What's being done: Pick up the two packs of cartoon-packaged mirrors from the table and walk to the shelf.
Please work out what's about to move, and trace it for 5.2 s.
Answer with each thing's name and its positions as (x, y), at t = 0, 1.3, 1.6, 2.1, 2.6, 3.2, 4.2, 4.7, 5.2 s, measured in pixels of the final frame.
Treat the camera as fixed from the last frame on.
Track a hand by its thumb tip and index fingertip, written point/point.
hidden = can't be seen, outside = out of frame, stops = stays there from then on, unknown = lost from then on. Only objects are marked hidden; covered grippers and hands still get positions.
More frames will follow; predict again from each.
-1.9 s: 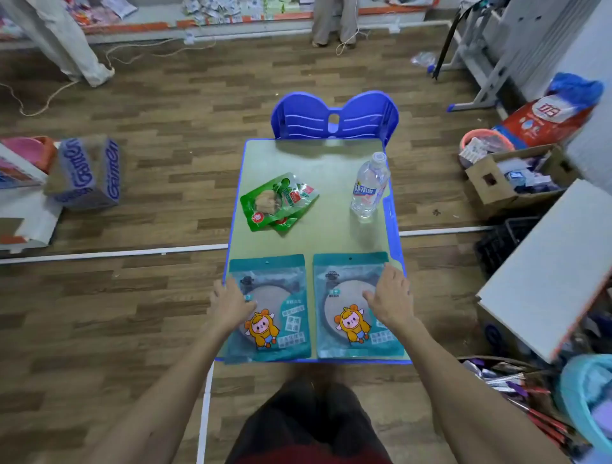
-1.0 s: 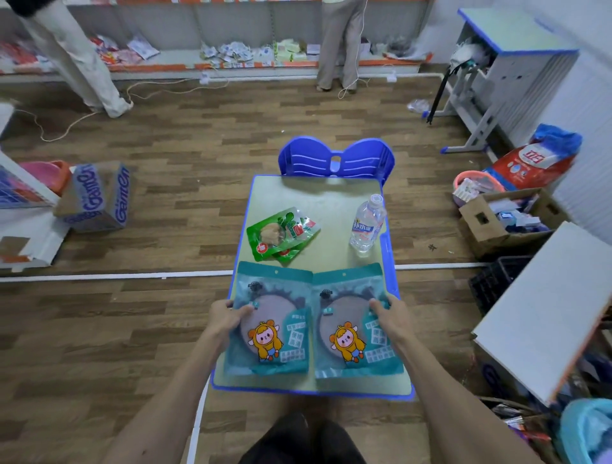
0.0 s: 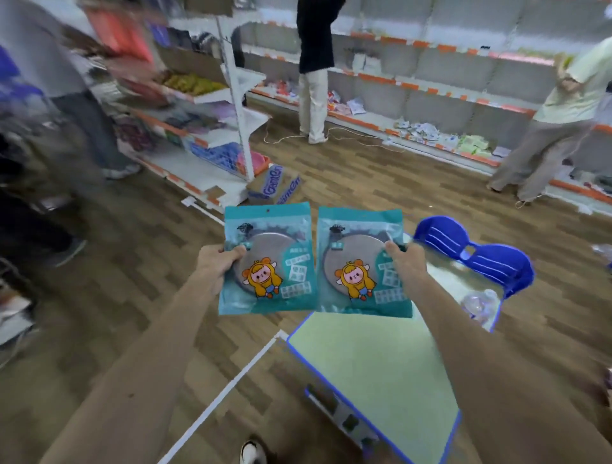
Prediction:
teal cartoon mirror pack, grey rim: (269, 258) outside outside outside hidden hidden outside outside outside
teal cartoon mirror pack, grey rim: (362, 261) outside outside outside outside outside outside outside outside
left hand: (246, 250)/(243, 254) outside outside unknown
right hand: (388, 244)/(387, 254) outside outside outside outside outside outside outside outside

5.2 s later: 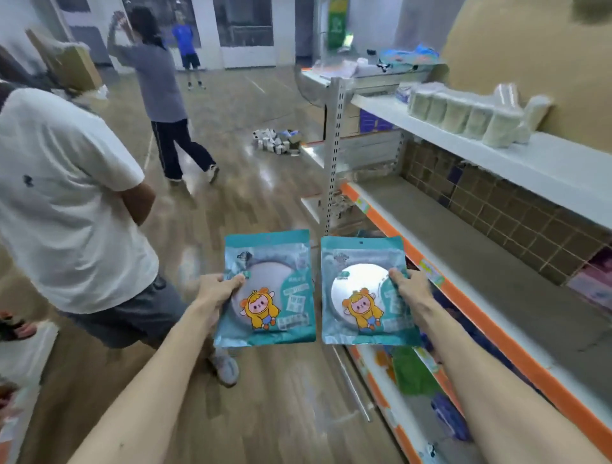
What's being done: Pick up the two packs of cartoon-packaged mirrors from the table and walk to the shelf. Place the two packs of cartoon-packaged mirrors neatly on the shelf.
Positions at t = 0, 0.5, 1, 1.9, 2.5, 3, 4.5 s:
teal cartoon mirror pack, grey rim: (267, 288) (319, 209) (364, 183) (385, 190) (386, 199) (383, 190) hidden
teal cartoon mirror pack, grey rim: (368, 291) (393, 232) (416, 220) (417, 212) (415, 215) (410, 210) hidden
left hand: (245, 280)/(242, 286) (309, 197)/(307, 202) (359, 172)/(356, 176) (383, 177)/(381, 179) (378, 186)/(378, 184) (387, 180)/(386, 172) (588, 377)/outside
right hand: (394, 274)/(395, 284) (412, 224)/(410, 231) (433, 211)/(439, 225) (435, 207)/(435, 214) (433, 210)/(432, 217) (421, 209)/(436, 211) outside

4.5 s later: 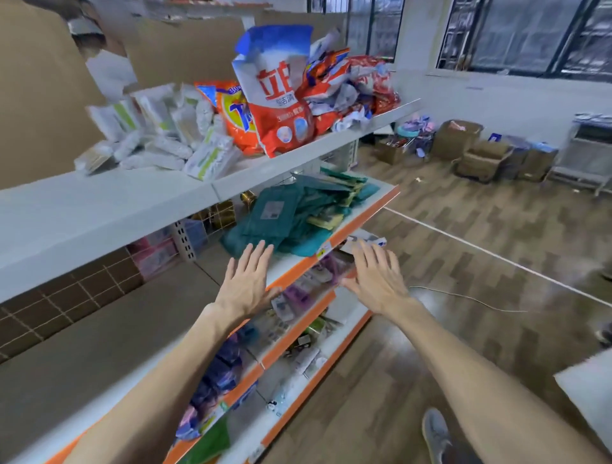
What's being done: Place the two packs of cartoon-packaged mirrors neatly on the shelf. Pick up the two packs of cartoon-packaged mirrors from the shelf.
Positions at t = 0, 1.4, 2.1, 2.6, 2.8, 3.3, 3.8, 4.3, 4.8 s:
teal cartoon mirror pack, teal rim: (271, 213) (271, 213) (271, 213) (272, 215) (275, 216) (276, 216) (274, 216) (274, 210) (280, 234)
teal cartoon mirror pack, orange rim: hidden (332, 171) (332, 171) (332, 171) (329, 173) (350, 156) (345, 170) (341, 181) (340, 181)
left hand: (284, 283)/(268, 243) (309, 212)/(289, 196) (301, 212)/(283, 196) (292, 220)/(284, 208) (292, 220)/(287, 211) (294, 218)/(289, 215) (293, 215)/(285, 210) (270, 195)/(266, 198) (278, 228)/(270, 234)
right hand: (341, 279)/(355, 241) (349, 197)/(345, 182) (339, 192)/(333, 182) (332, 193)/(324, 178) (334, 198)/(326, 183) (341, 167)/(333, 160) (340, 172)/(340, 171) (338, 188)/(340, 188) (337, 182)/(339, 186)

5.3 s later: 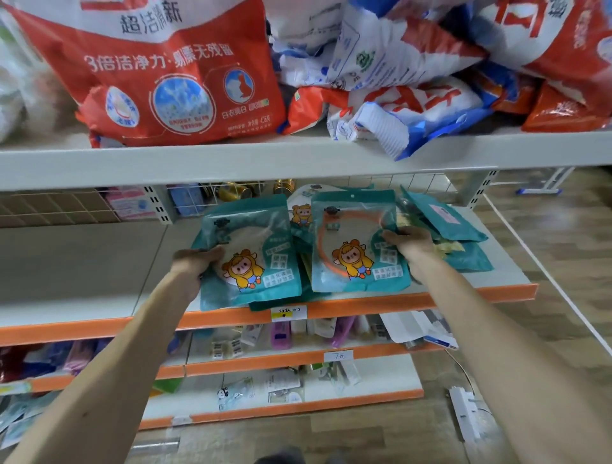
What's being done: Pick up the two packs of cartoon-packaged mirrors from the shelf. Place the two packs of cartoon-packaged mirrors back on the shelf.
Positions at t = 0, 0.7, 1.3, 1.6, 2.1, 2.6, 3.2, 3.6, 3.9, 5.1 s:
teal cartoon mirror pack, teal rim: (249, 253) outside outside outside outside outside outside outside outside outside
teal cartoon mirror pack, orange rim: (358, 241) (153, 299) outside outside outside outside outside outside outside outside
left hand: (228, 250)/(220, 252) outside outside outside outside outside outside outside outside outside
right hand: (382, 233)/(387, 233) (200, 270)/(205, 275) outside outside outside outside outside outside outside outside

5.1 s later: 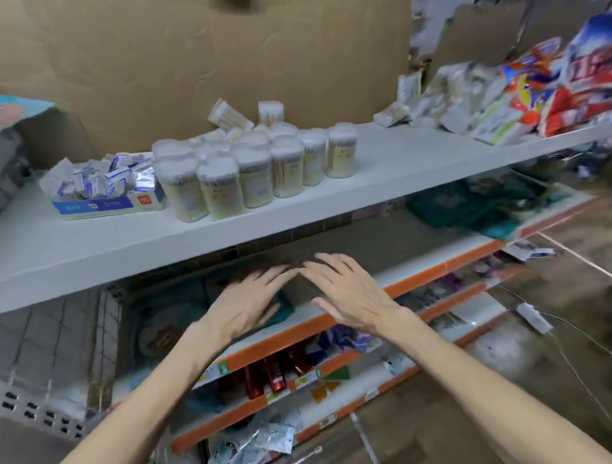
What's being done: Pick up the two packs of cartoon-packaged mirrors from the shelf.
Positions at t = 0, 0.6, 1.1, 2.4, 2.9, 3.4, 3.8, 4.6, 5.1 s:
teal cartoon mirror pack, teal rim: hidden (444, 206) (444, 206) (444, 206) (444, 206) (444, 206) (445, 212) (450, 221) (443, 216)
left hand: (278, 303)/(295, 265) (541, 374)/(560, 331) (610, 329)/outside (544, 211)/(534, 190) (493, 217)/(480, 197) (478, 211)/(469, 193) (478, 219)/(472, 204) (480, 224)/(474, 220) (472, 211)/(466, 204)
right hand: (315, 301)/(307, 269) outside/(602, 346) outside (593, 187)/(584, 175) (522, 188)/(512, 178) (528, 187)/(519, 185) (522, 183)/(524, 176) (519, 188)/(519, 186) (516, 188)/(516, 187)

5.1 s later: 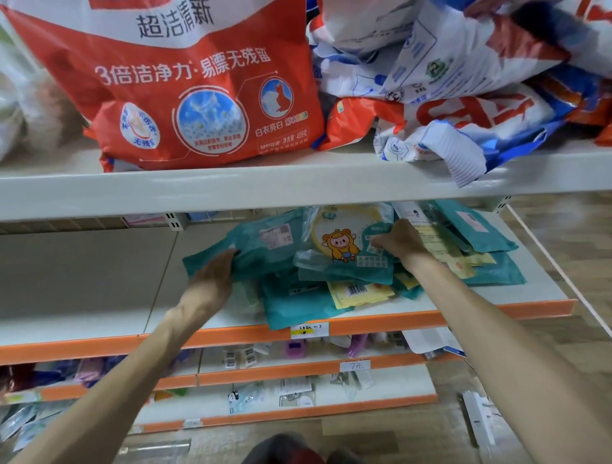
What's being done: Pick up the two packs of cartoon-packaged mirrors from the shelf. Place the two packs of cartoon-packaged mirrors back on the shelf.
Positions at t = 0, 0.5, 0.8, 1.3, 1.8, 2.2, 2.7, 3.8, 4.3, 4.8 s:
teal cartoon mirror pack, teal rim: (225, 256) (229, 254) (233, 259) (245, 278) (241, 259) (203, 287) outside outside outside outside
teal cartoon mirror pack, yellow rim: (346, 241) (345, 239) (346, 240) (354, 243) (353, 244) (334, 262) (129, 343) outside outside outside
left hand: (232, 265)/(237, 249) (218, 252)/(213, 252) (204, 267)/(198, 252) (228, 282)/(220, 289) (216, 265)/(210, 269) (172, 304)/(166, 320) outside outside outside outside
right hand: (373, 244)/(380, 241) (368, 235)/(379, 239) (364, 238)/(378, 237) (370, 241)/(381, 243) (374, 226)/(382, 228) (354, 251)/(357, 245) (127, 340)/(125, 348) outside outside outside

